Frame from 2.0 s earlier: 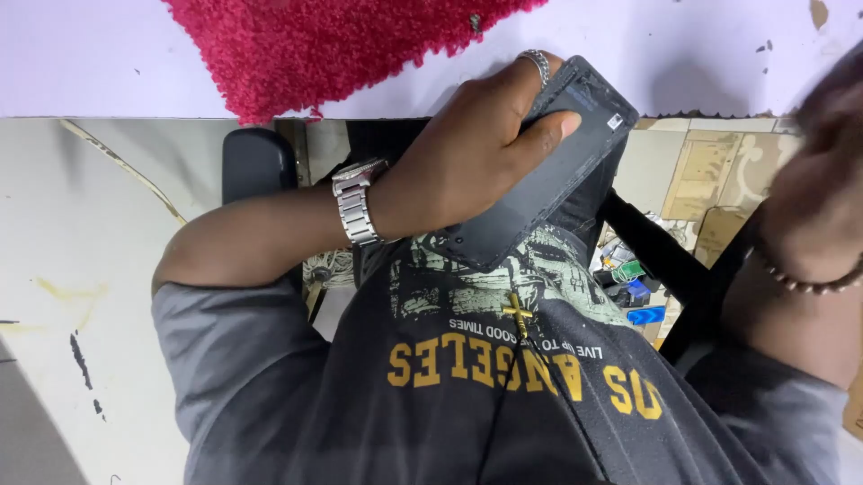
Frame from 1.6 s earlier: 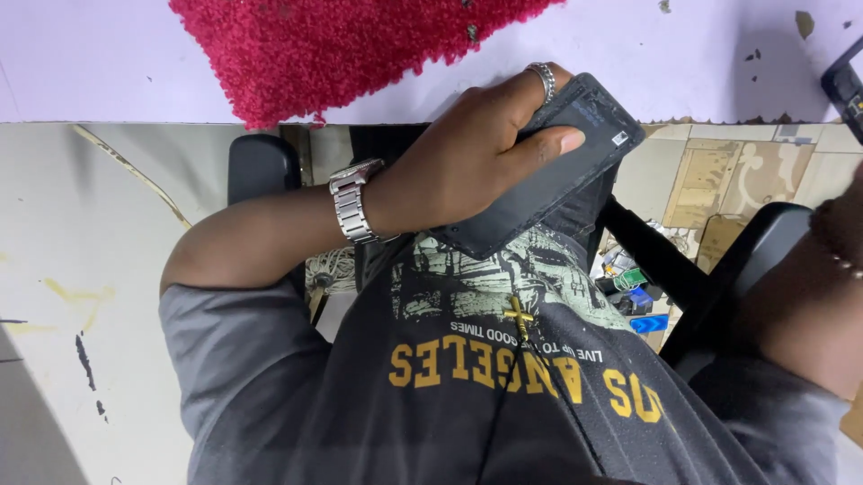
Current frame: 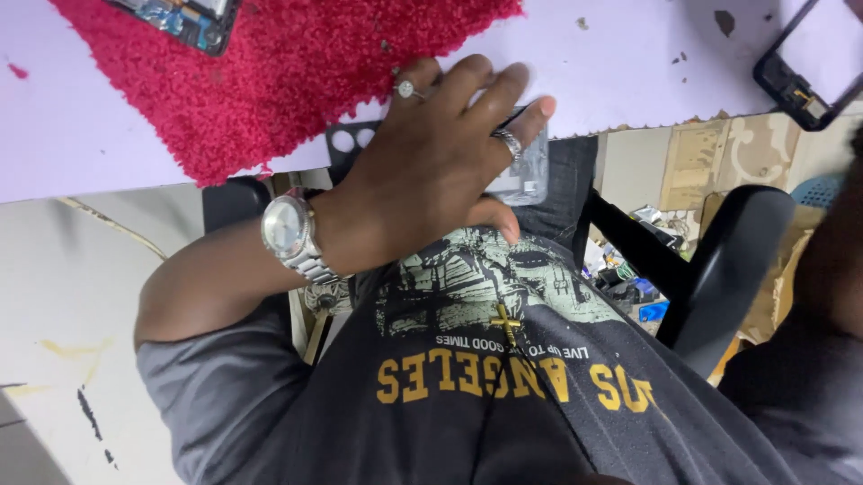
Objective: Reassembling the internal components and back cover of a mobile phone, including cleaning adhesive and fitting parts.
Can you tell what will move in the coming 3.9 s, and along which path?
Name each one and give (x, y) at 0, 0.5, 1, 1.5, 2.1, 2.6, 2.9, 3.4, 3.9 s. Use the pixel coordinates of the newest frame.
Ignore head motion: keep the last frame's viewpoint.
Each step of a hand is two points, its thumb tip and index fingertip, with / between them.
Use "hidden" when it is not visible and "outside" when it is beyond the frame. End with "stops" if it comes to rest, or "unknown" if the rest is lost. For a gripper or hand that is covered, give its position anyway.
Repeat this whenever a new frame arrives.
thin black scraping tool with metal tip: hidden hidden hidden (590, 122) (572, 145) (561, 134) (572, 135) (561, 133) (550, 131)
left hand: (510, 234)/(536, 110) (512, 178)/(519, 130) (515, 161)/(517, 139) (515, 152)/(516, 131) (514, 150)/(521, 135) (506, 148)/(521, 139) (500, 140)/(523, 134) (512, 148)/(526, 135) (498, 131)/(521, 133)

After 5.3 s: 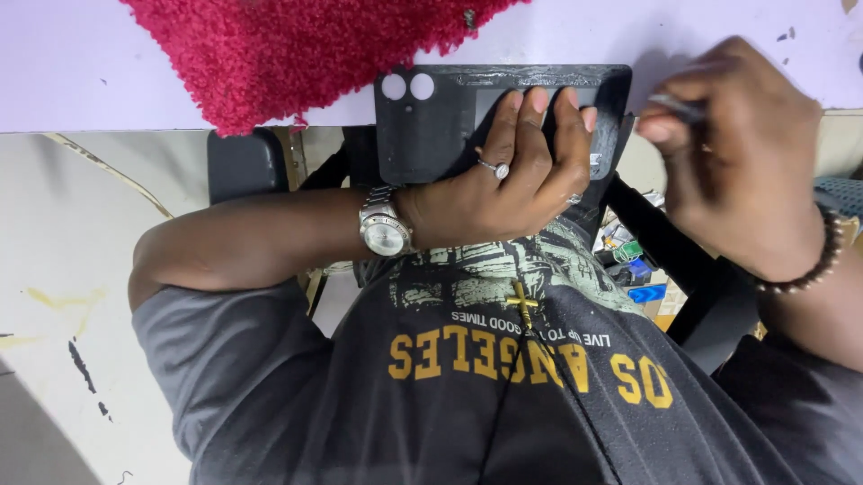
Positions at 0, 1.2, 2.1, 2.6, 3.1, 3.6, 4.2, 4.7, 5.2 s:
black phone back cover: (499, 124) (516, 131) (518, 127) (511, 131) (511, 133) (512, 129) stops
thin black scraping tool with metal tip: (681, 108) (689, 130) (655, 97) (653, 101) (639, 97) (663, 91) (644, 95) (630, 94) (642, 86)
left hand: (549, 93)/(591, 107) (557, 119)/(568, 121) (593, 148)/(600, 121) (560, 104)/(589, 116) (557, 97)/(583, 120) (557, 97)/(577, 117) (559, 95)/(572, 119) (559, 96)/(574, 109) (562, 95)/(564, 133)
right hand: (654, 110)/(675, 100) (697, 150)/(680, 93) (711, 128)/(676, 91) (701, 120)/(668, 98) (680, 118)/(662, 104) (718, 116)/(687, 91) (704, 122)/(670, 101) (681, 113)/(652, 96) (717, 114)/(667, 84)

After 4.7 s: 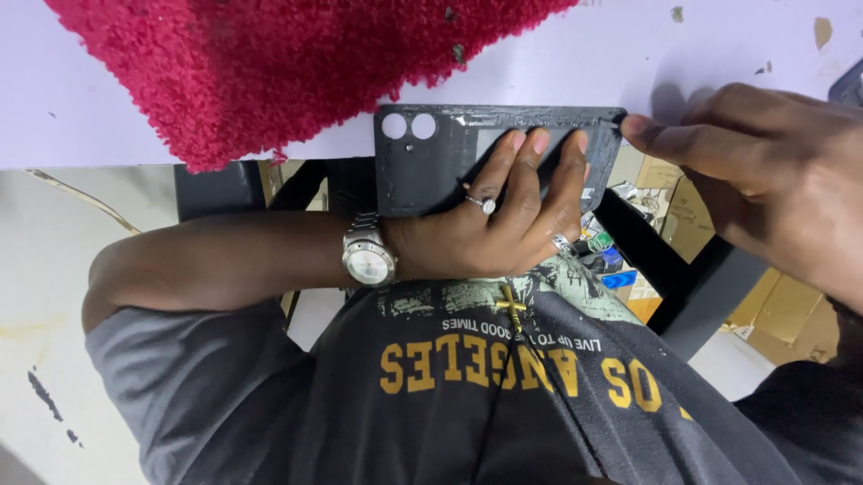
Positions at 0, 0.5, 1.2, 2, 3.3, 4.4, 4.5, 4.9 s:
thin black scraping tool with metal tip: (614, 125) (625, 116) (629, 123) (629, 117) (601, 120) (588, 119) (576, 117) (610, 118)
left hand: (544, 128)/(559, 143) (548, 128)/(549, 167) (551, 137)/(545, 168) (577, 178)/(549, 169) (549, 146)/(567, 161) (576, 190)/(576, 150) (583, 199)/(575, 153) (567, 169)/(559, 167)
right hand: (662, 147)/(634, 129) (695, 147)/(649, 118) (676, 153)/(650, 129) (694, 146)/(645, 121) (671, 144)/(625, 129) (665, 146)/(610, 130) (663, 153)/(601, 129) (679, 145)/(629, 119)

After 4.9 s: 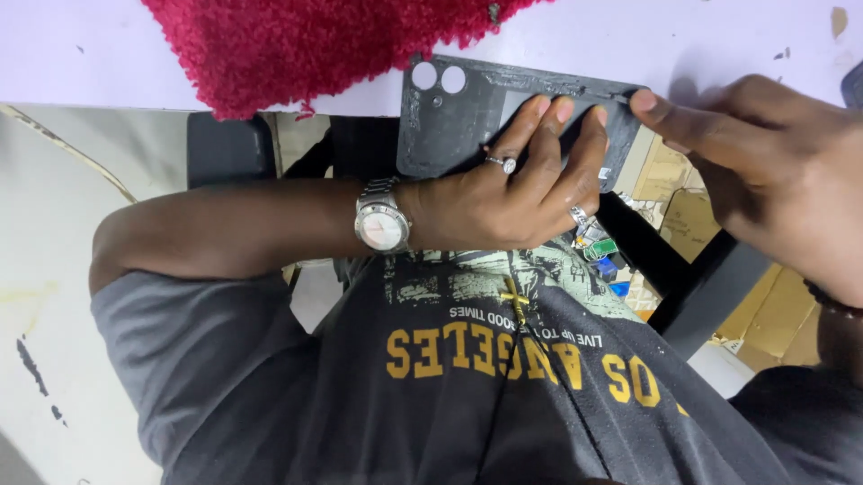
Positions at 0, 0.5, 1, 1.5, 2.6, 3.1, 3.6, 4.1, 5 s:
thin black scraping tool with metal tip: (623, 98) (585, 95) (595, 95) (596, 95) (594, 87) (589, 97) (589, 87) hidden hidden
left hand: (583, 141)/(575, 139) (584, 158)/(586, 130) (602, 178)/(587, 129) (591, 157)/(579, 137) (602, 176)/(592, 117) (591, 142)/(582, 133) (599, 137)/(581, 133) (591, 135)/(587, 133) (560, 173)/(564, 128)
right hand: (688, 126)/(642, 98) (670, 123)/(610, 103) (677, 131)/(614, 104) (683, 126)/(623, 104) (658, 102)/(617, 96) (657, 109)/(602, 97) (653, 107)/(613, 98) (646, 100)/(607, 86) (645, 108)/(593, 90)

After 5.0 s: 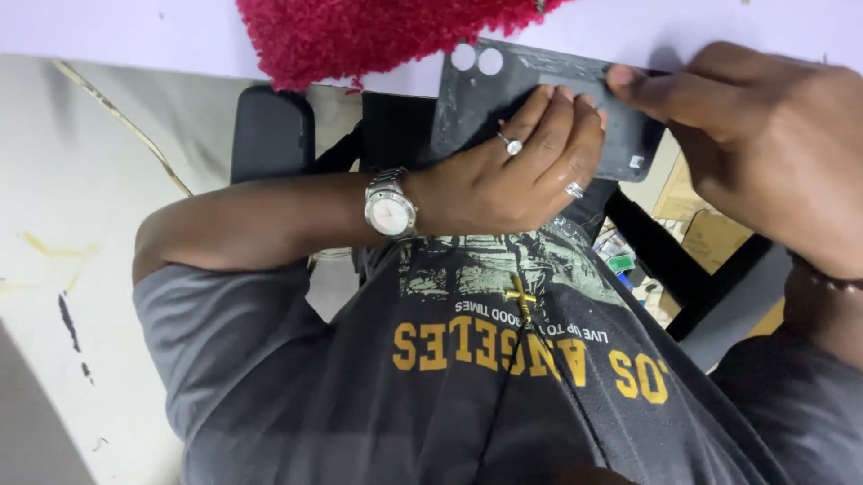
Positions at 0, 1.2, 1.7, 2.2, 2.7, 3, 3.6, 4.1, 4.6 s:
thin black scraping tool with metal tip: hidden hidden (676, 106) (616, 78) (603, 75) (583, 75) (606, 71) (659, 80) (729, 92)
right hand: (677, 102)/(627, 82) (668, 90)/(623, 73) (685, 106)/(668, 62) (674, 99)/(633, 70) (664, 96)/(620, 67) (661, 86)/(599, 70) (667, 94)/(625, 64) (663, 90)/(599, 72) (682, 96)/(681, 33)

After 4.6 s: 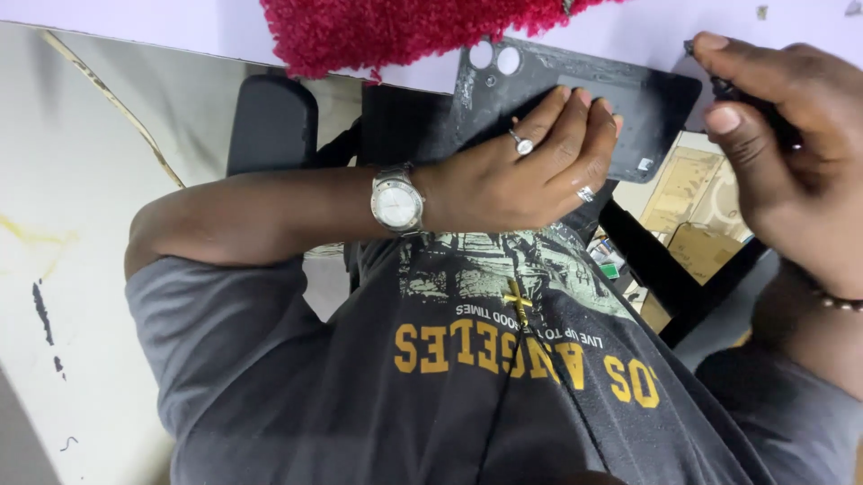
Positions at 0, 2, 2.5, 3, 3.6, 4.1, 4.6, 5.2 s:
black phone back cover: (570, 110) (627, 87) (628, 79) (649, 141) (614, 146) (593, 138) (606, 156) (698, 14)
thin black scraping tool with metal tip: (748, 105) (788, 130) (634, 146) (650, 232) (854, 106) (861, 80) outside outside
right hand: (701, 107)/(704, 45) (820, 101)/(741, 83) (606, 141)/(650, 83) (667, 165)/(656, 167) (742, 80)/(756, 106) unknown

